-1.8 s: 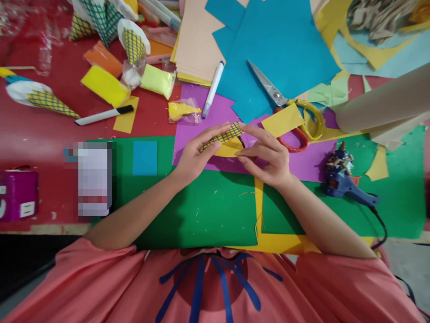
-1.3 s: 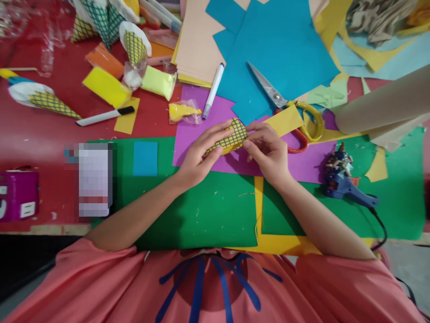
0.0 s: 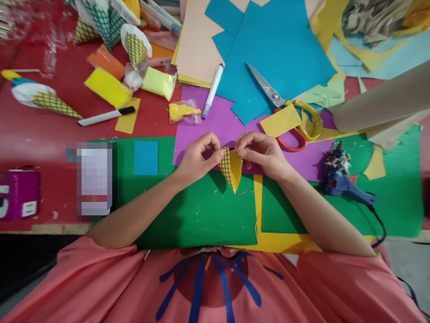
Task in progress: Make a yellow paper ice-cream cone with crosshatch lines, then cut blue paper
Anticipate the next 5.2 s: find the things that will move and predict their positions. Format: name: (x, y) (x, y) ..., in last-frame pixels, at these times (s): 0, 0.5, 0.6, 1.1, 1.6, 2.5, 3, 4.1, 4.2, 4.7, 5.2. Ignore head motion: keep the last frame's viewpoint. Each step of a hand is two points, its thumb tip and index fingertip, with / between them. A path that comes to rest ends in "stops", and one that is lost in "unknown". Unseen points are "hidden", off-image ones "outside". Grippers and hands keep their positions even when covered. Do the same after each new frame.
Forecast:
yellow crosshatched paper cone: (232, 167) (232, 169) (232, 169) (232, 169) (231, 171) (223, 144) (224, 147) (231, 146) (231, 145) stops
left hand: (224, 151)/(216, 154) (228, 157)/(218, 159) (229, 156)/(219, 159) (228, 156)/(219, 160) (231, 153)/(224, 161) (216, 134)/(212, 144) (223, 139)/(214, 155) (225, 142)/(224, 148) (223, 141)/(223, 148) stops
right hand: (239, 153)/(240, 151) (233, 156)/(235, 152) (231, 156)/(235, 152) (230, 156)/(233, 147) (229, 160)/(231, 146) (235, 151)/(228, 141) (236, 153)/(227, 144) (244, 142)/(241, 135) (244, 142)/(240, 133) (250, 138)/(241, 129) (258, 134)/(240, 131)

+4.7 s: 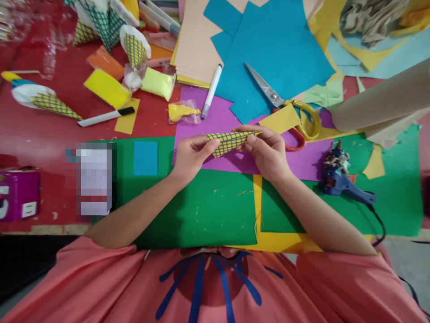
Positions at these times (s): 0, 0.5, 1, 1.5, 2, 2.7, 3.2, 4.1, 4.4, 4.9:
yellow crosshatched paper cone: (229, 142) (229, 142) (228, 141) (229, 141) (228, 140) (225, 138) (224, 136) (222, 135) (222, 136) (216, 137)
left hand: (218, 139)/(218, 148) (219, 139)/(220, 146) (217, 139)/(216, 149) (218, 139)/(218, 148) (218, 139)/(217, 150) (214, 134)/(208, 152) (213, 131)/(206, 147) (209, 128)/(204, 143) (210, 130)/(209, 138) (219, 139)/(217, 138)
right hand: (248, 137)/(240, 129) (257, 133)/(239, 131) (259, 131)/(247, 129) (261, 131)/(249, 131) (254, 129)/(244, 132) (253, 130)/(248, 131) (251, 130)/(250, 132) (250, 133)/(249, 134) (249, 134)/(251, 136) (242, 143)/(244, 143)

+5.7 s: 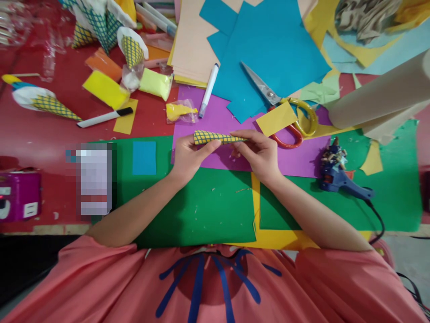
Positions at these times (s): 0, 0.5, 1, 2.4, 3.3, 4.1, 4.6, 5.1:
yellow crosshatched paper cone: (215, 137) (218, 137) (219, 137) (224, 140) stops
blue hot glue gun: (337, 177) (337, 177) (337, 177) (337, 177) (337, 177) (364, 170) (377, 184) (321, 162)
left hand: (220, 140)/(217, 137) (221, 141)/(220, 139) (220, 140)/(218, 137) (219, 144)/(219, 132) (217, 140)/(214, 122) (219, 142)/(218, 122) stops
right hand: (235, 143)/(231, 135) (233, 142)/(233, 137) (235, 145)/(236, 132) (237, 139)/(233, 132) (309, 136)/(309, 116) (350, 181)/(364, 168) (330, 189)/(338, 182) (303, 174)/(312, 168)

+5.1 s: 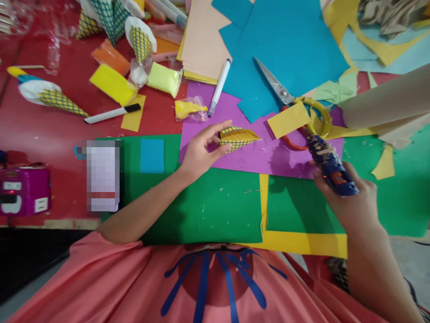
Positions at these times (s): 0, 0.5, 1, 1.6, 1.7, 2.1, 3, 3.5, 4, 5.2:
blue hot glue gun: (331, 165) (312, 135) (293, 128) (288, 161) (285, 160) (275, 162) (274, 163) (274, 163) (278, 164) (284, 167)
left hand: (232, 147)/(231, 122) (234, 152)/(236, 129) (233, 154)/(239, 132) (232, 154)/(237, 127) (232, 154)/(236, 127) (234, 154)/(237, 127) (234, 155)/(237, 128) (233, 155)/(237, 128) stops
right hand: (313, 177)/(322, 171) (287, 150)/(282, 145) (268, 137)/(263, 130) (273, 172)/(268, 174) (270, 174)/(266, 177) (262, 174)/(263, 177) (260, 174)/(264, 178) (260, 174)/(265, 180) (263, 175)/(267, 180) (269, 177)/(268, 179)

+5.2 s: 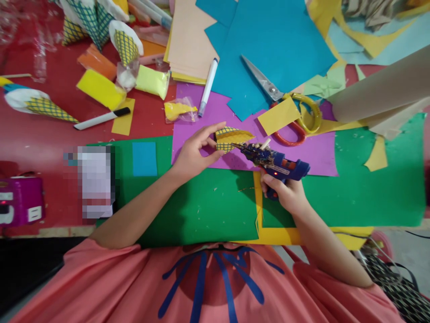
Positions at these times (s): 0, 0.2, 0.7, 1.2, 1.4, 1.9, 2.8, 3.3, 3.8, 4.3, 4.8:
yellow crosshatched paper cone: (230, 138) (230, 137) (230, 136) (229, 135) (229, 135) (228, 133) (229, 132) (229, 132) (228, 131) (227, 130) (232, 132)
blue hot glue gun: (277, 163) (278, 163) (283, 162) (286, 161) (288, 160) (293, 159) (300, 157) (306, 155) (362, 167) (335, 168) (335, 168)
left hand: (227, 153)/(225, 124) (227, 153)/(224, 122) (225, 152)/(222, 121) (223, 152)/(221, 120) (223, 151)/(221, 119) (222, 149)/(219, 117) (221, 148)/(217, 116) (220, 147)/(216, 116) (221, 148)/(217, 115) (220, 147)/(215, 114) (224, 151)/(219, 118)
right hand: (261, 174)/(260, 177) (262, 174)/(261, 176) (266, 173)/(266, 176) (269, 171)/(270, 178) (269, 171)/(270, 178) (274, 170)/(273, 177) (280, 167)/(279, 175) (286, 164)/(282, 169) (341, 184)/(353, 169) (275, 170)/(270, 157) (227, 145)/(228, 130)

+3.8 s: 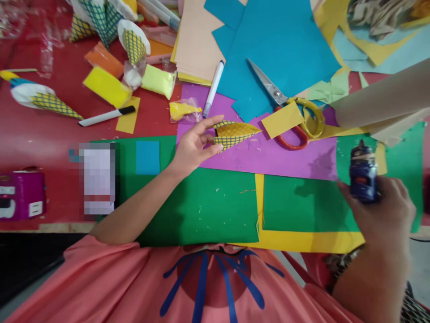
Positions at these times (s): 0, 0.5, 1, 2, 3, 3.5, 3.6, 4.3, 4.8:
yellow crosshatched paper cone: (232, 133) (232, 132) (237, 134) (248, 126) (239, 138) (239, 137) (239, 138) (236, 140) (232, 145)
blue hot glue gun: (363, 173) (338, 173) stops
left hand: (225, 149)/(222, 117) (224, 149)/(220, 115) (229, 153)/(225, 120) (230, 159)/(238, 126) (228, 152)/(228, 131) (225, 149)/(222, 126) (225, 150)/(224, 127) (222, 148)/(223, 128) (222, 152)/(219, 119)
right hand: (342, 189)/(354, 175) (278, 174)/(274, 160) (231, 147)/(233, 132) (248, 135)/(243, 125) (233, 146)/(238, 134) (249, 141)/(250, 114) (249, 140)/(248, 119) (243, 147)/(240, 129) (238, 149)/(236, 135)

